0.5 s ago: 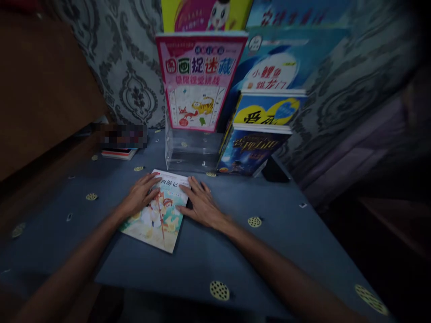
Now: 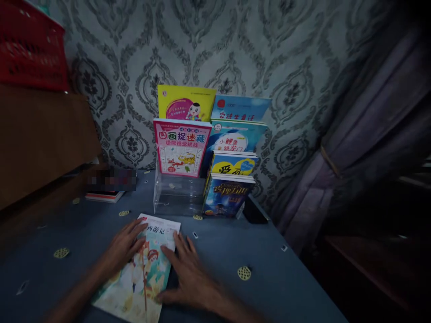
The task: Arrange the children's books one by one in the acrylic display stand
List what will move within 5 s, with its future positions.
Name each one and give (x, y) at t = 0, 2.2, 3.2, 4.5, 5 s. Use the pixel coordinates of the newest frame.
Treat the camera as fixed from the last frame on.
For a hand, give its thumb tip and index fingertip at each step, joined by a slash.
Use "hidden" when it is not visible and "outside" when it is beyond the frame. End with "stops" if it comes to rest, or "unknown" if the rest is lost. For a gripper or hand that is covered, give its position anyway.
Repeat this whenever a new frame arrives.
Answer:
white and teal Journey to the West book: (143, 265) (155, 233) (159, 231) (155, 233) (159, 232)
left hand: (142, 237)/(148, 226) (119, 207)/(134, 203) (127, 223)/(130, 239) (146, 245)/(146, 237) (145, 246)/(146, 237)
right hand: (153, 310)/(160, 247) (185, 246)/(189, 216) (184, 242)/(180, 228) (182, 248)/(179, 235) (180, 247)/(179, 236)

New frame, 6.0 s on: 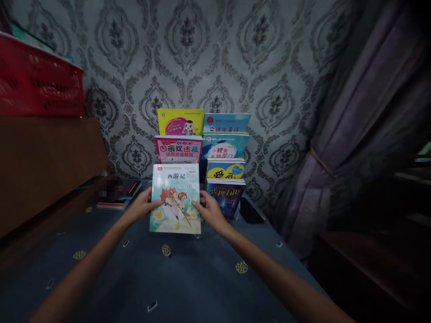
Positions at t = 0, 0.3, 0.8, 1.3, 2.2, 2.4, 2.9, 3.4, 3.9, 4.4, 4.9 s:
white and teal Journey to the West book: (176, 198) (177, 191) (178, 176) (178, 141) (180, 147) (178, 146) (180, 152) (180, 160) stops
left hand: (166, 202)/(162, 194) (169, 196)/(164, 187) (170, 180)/(165, 172) (165, 148)/(163, 141) (166, 153)/(165, 147) (166, 153)/(165, 147) (166, 157)/(164, 152) (163, 160)/(160, 153) (164, 157)/(162, 152) stops
right hand: (191, 201)/(191, 197) (192, 195)/(193, 191) (192, 179)/(196, 175) (194, 150)/(196, 145) (198, 156)/(197, 148) (198, 155)/(197, 149) (198, 151)/(198, 145) (197, 156)/(196, 151) (189, 169)/(192, 160) (187, 175)/(191, 167) (189, 175)/(191, 167)

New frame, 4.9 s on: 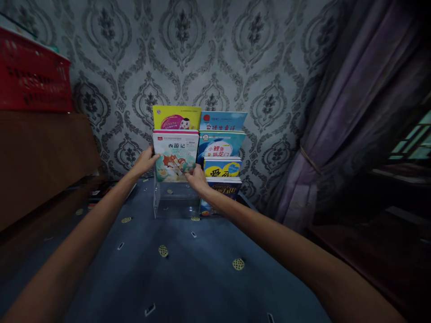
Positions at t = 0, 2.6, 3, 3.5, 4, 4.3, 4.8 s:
left hand: (159, 155)/(159, 149) (156, 127)/(157, 134) (150, 133)/(156, 138) (162, 152)/(162, 139) (164, 158)/(161, 142) (162, 159)/(154, 141) (184, 161)/(196, 154)

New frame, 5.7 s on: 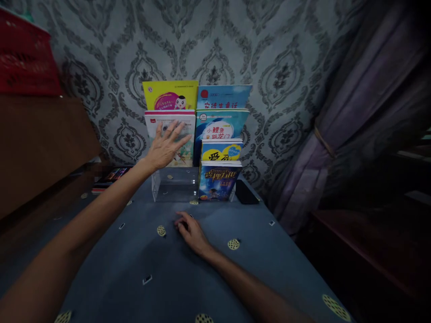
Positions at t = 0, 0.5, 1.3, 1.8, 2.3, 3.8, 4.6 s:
black book with red trim: (113, 176) (113, 176) (109, 178) (111, 177) (112, 184) (143, 243) (176, 245)
left hand: (178, 146)/(190, 136) (153, 143)/(149, 133) (123, 188)/(118, 178) (128, 182)/(123, 178) (126, 194)/(124, 190) (148, 241)/(153, 230) (156, 232)/(160, 223)
right hand: (179, 225)/(173, 214) (178, 223)/(173, 214) (177, 224)/(173, 217) (177, 224)/(173, 218) (178, 224)/(172, 219) (165, 243)/(160, 231) (189, 238)/(184, 228)

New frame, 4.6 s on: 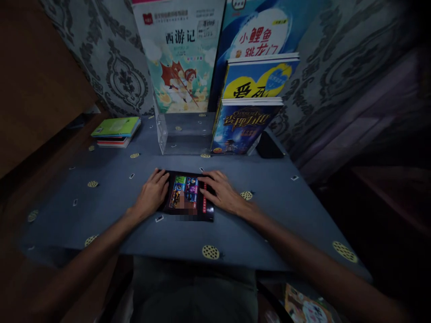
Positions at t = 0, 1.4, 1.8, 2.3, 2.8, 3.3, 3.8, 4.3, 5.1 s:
black book with red trim: (187, 195) (177, 200) (172, 200) (172, 200) (172, 200) (173, 199) (169, 199) (173, 198) (175, 198)
left hand: (166, 183)/(170, 175) (162, 184)/(162, 180) (161, 177)/(162, 173) (161, 175)/(164, 170) (161, 175)/(163, 169) (162, 176)/(165, 170) (161, 176)/(168, 170) (193, 195)/(197, 187) (179, 203)/(191, 195)
right hand: (200, 189)/(195, 180) (195, 217)/(191, 207) (186, 210)/(187, 213) (161, 188)/(164, 171) (183, 186)/(183, 172) (193, 178)/(185, 171) (193, 175)/(186, 171) (201, 166)/(192, 160) (193, 190)/(184, 188)

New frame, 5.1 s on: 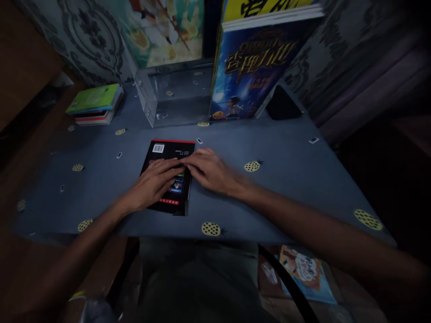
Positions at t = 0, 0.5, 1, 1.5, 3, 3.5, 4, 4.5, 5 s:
black book with red trim: (167, 176) (168, 174) (164, 169) (164, 169) (165, 172) (166, 174) (151, 167) stops
left hand: (172, 180)/(186, 171) (174, 173)/(184, 164) (173, 157)/(182, 153) (173, 158)/(182, 154) (175, 160)/(185, 153) (192, 177)/(185, 158) (182, 165)/(178, 159) (184, 159)/(179, 159) (184, 159)/(179, 159)
right hand: (187, 164)/(178, 164) (173, 212)/(171, 211) (150, 217)/(149, 218) (171, 212)/(163, 217) (195, 169)/(182, 169) (190, 150)/(181, 143) (197, 144)/(187, 142) (202, 144)/(190, 141) (203, 143)/(190, 139)

